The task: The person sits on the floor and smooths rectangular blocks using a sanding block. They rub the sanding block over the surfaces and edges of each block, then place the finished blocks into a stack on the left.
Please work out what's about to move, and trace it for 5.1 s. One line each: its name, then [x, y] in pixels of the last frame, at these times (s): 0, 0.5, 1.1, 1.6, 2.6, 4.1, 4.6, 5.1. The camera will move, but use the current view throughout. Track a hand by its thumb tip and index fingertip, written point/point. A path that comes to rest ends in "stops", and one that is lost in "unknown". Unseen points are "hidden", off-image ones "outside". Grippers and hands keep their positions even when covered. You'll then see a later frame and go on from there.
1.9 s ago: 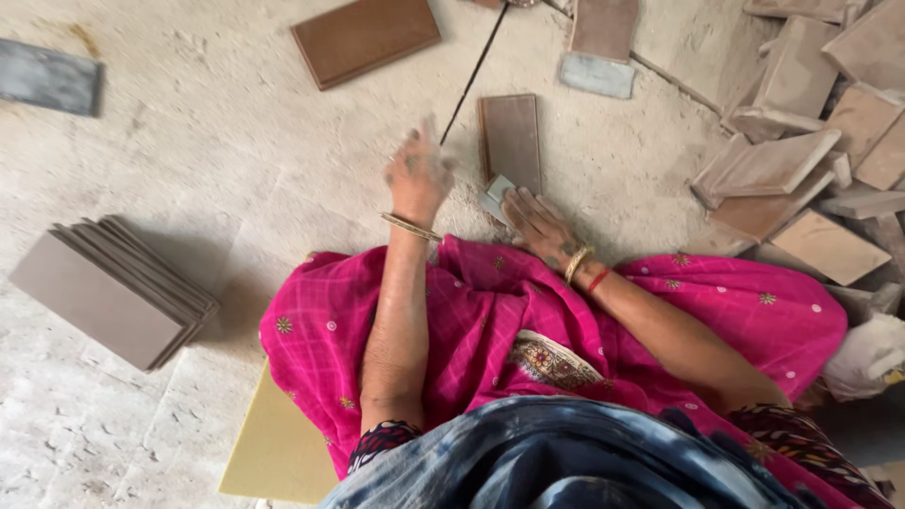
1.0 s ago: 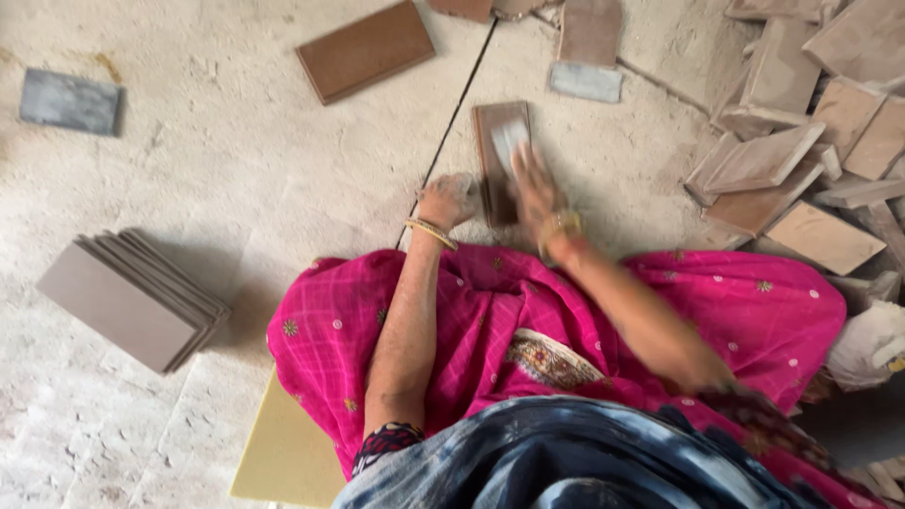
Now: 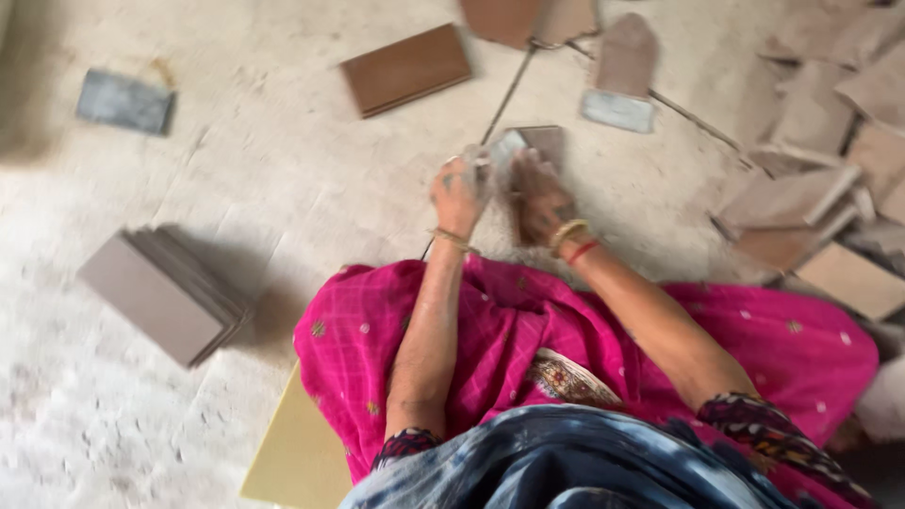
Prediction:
brown rectangular block: [533, 181] [528, 187] [530, 183] [539, 188] [550, 167] [530, 186] [526, 172] [536, 192]
grey-blue sanding block: [509, 158] [548, 134] [539, 125] [543, 125] [564, 215] [574, 173] [589, 186] [549, 138]
left hand: [485, 161]/[475, 145] [511, 166]/[500, 153] [517, 164]/[506, 152] [507, 167]/[501, 151] [547, 185]/[539, 158] [501, 214]/[496, 148] [523, 212]/[495, 164] [516, 236]/[498, 202]
right hand: [519, 179]/[516, 142] [550, 172]/[547, 137] [531, 167]/[534, 129] [543, 160]/[542, 120] [562, 254]/[562, 208] [575, 190]/[579, 158] [592, 218]/[595, 191] [533, 183]/[555, 143]

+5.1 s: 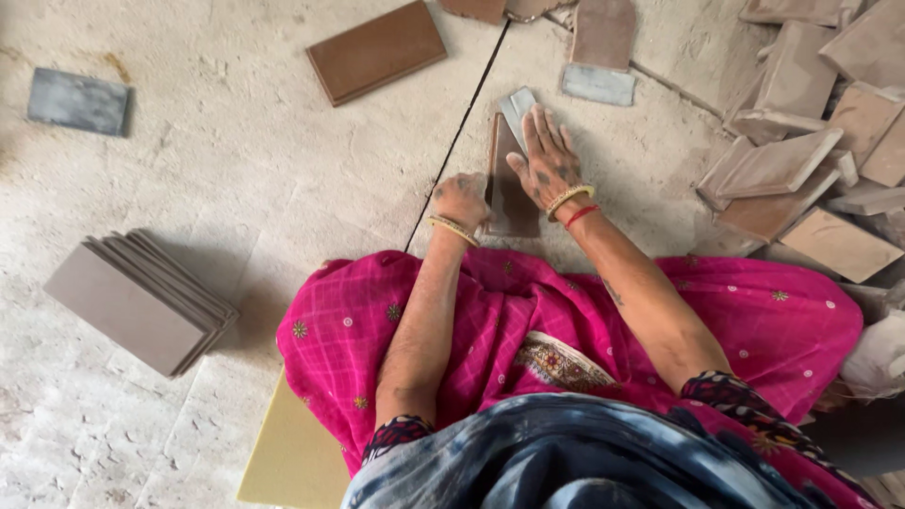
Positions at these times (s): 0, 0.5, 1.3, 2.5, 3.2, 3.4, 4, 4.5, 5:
grey-blue sanding block: [523, 119] [494, 133] [538, 174] [492, 158] [533, 147] [549, 181] [536, 206] [530, 224] [510, 139]
left hand: [496, 221]/[477, 187] [488, 220]/[474, 190] [507, 212]/[497, 197] [488, 210]/[471, 207] [479, 199]/[460, 189] [462, 175]/[446, 164] [444, 184]/[426, 157] [450, 178]/[432, 150] [442, 188]/[429, 161]
right hand: [509, 166]/[530, 124] [491, 170]/[499, 123] [522, 212]/[545, 164] [491, 191]/[496, 142] [514, 187]/[545, 142] [530, 223]/[560, 186] [520, 250]/[514, 209] [528, 252]/[508, 225] [493, 175]/[499, 122]

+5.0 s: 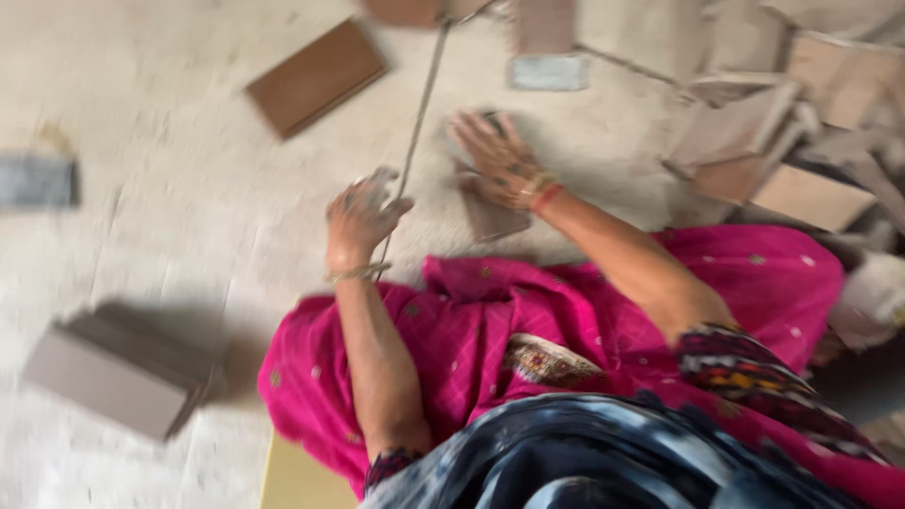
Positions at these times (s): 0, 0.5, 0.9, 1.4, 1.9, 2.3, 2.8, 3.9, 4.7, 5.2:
brown rectangular block: [489, 191] [494, 167] [487, 176] [515, 206] [543, 212] [517, 204] [511, 197] [513, 219] [497, 224] [513, 204]
grey-blue sanding block: [470, 141] [477, 195] [475, 201] [519, 186] [540, 166] [519, 166] [530, 170] [589, 184] [500, 200] [495, 191]
left hand: [409, 202]/[391, 177] [434, 145]/[422, 118] [438, 133]/[414, 103] [447, 157]/[437, 141] [491, 192]/[488, 177] [485, 190]/[480, 171] [475, 186]/[468, 167] [495, 204]/[484, 185] [494, 205]/[495, 191] [491, 207]/[491, 199]
right hand: [459, 180]/[455, 126] [453, 231]/[459, 176] [453, 233]/[461, 180] [498, 195]/[521, 151] [514, 199]/[539, 143] [504, 194]/[524, 144] [512, 200]/[534, 149] [594, 198]/[588, 172] [502, 224]/[503, 184] [495, 220]/[492, 183]

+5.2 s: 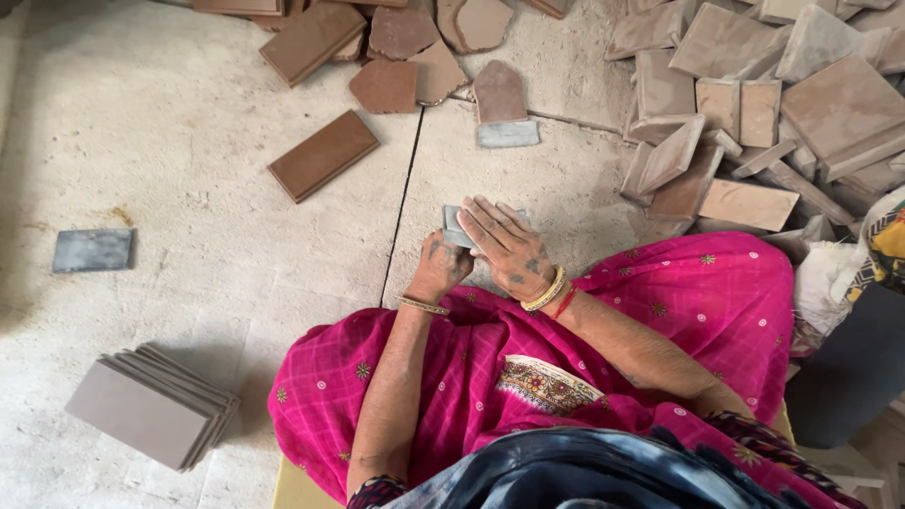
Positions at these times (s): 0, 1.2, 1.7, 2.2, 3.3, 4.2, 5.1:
brown rectangular block: [484, 230] [451, 248] [463, 250] [474, 255] stops
grey-blue sanding block: [471, 225] [475, 235] [438, 255] [436, 247] [512, 232] [495, 243] [417, 259]
left hand: [477, 247]/[475, 240] [444, 266]/[434, 239] [435, 275]/[425, 246] [453, 270]/[445, 249] [450, 272]/[447, 250] [456, 274]/[444, 244] [439, 275]/[433, 247]
right hand: [476, 251]/[467, 217] [485, 245]/[473, 223] [447, 264]/[438, 242] [449, 269]/[439, 240] [522, 246]/[518, 220] [504, 257]/[495, 230] [433, 278]/[427, 252]

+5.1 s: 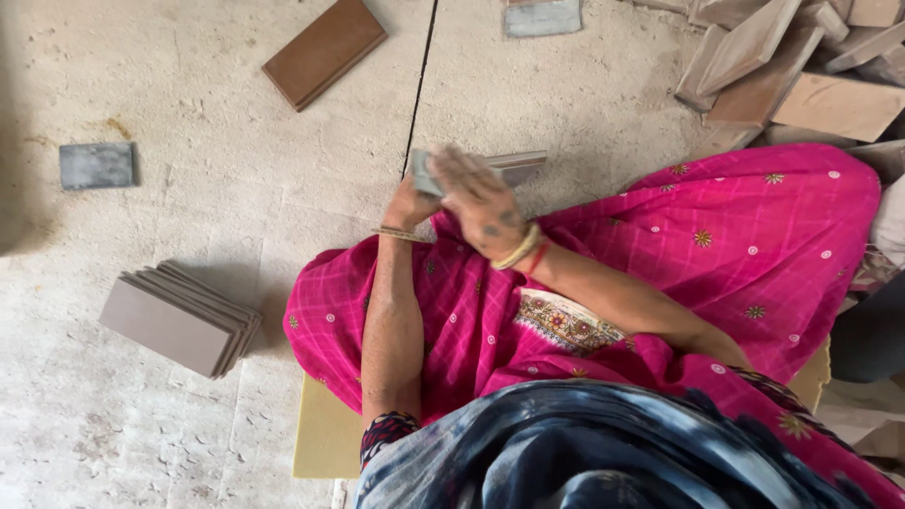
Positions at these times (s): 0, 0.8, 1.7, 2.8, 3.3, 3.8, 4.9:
brown rectangular block: [492, 171] [511, 147] [497, 164] [502, 158] [501, 157] [502, 125] [468, 178]
grey-blue sanding block: [433, 174] [578, 103] [485, 147] [499, 142] [488, 150] [569, 112] [434, 158]
left hand: [459, 191]/[453, 160] [484, 201]/[483, 156] [508, 185]/[506, 138] [514, 183]/[521, 150] [503, 180]/[508, 136] [519, 153]/[517, 97] [443, 196]/[429, 161]
right hand: [451, 195]/[443, 166] [574, 124]/[565, 122] [507, 158]/[495, 132] [514, 168]/[512, 131] [509, 171]/[499, 137] [567, 130]/[569, 127] [453, 188]/[445, 160]

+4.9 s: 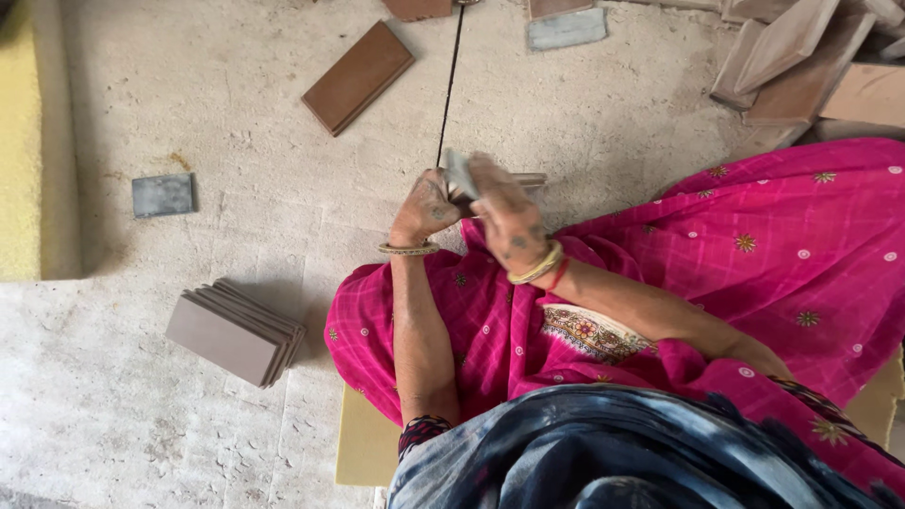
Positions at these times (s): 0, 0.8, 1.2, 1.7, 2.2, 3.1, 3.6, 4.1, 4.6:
brown rectangular block: [498, 189] [474, 192] [513, 177] [514, 176] [517, 174] [505, 170] [518, 164] stops
grey-blue sanding block: [462, 174] [497, 171] [570, 149] [557, 144] [562, 139] [544, 141] [569, 134] [519, 149] [484, 159]
left hand: [474, 208]/[459, 175] [465, 212]/[459, 186] [496, 198]/[493, 171] [510, 197]/[504, 169] [510, 195]/[508, 168] [506, 190]/[503, 165] [511, 185]/[507, 164] [507, 187]/[507, 162] [502, 184]/[500, 177]
right hand: [482, 201]/[473, 175] [520, 184]/[503, 165] [578, 173]/[576, 145] [579, 174]/[567, 136] [582, 172]/[569, 134] [566, 159]/[553, 130] [585, 166]/[577, 127] [548, 161]/[529, 143] [502, 186]/[494, 157]

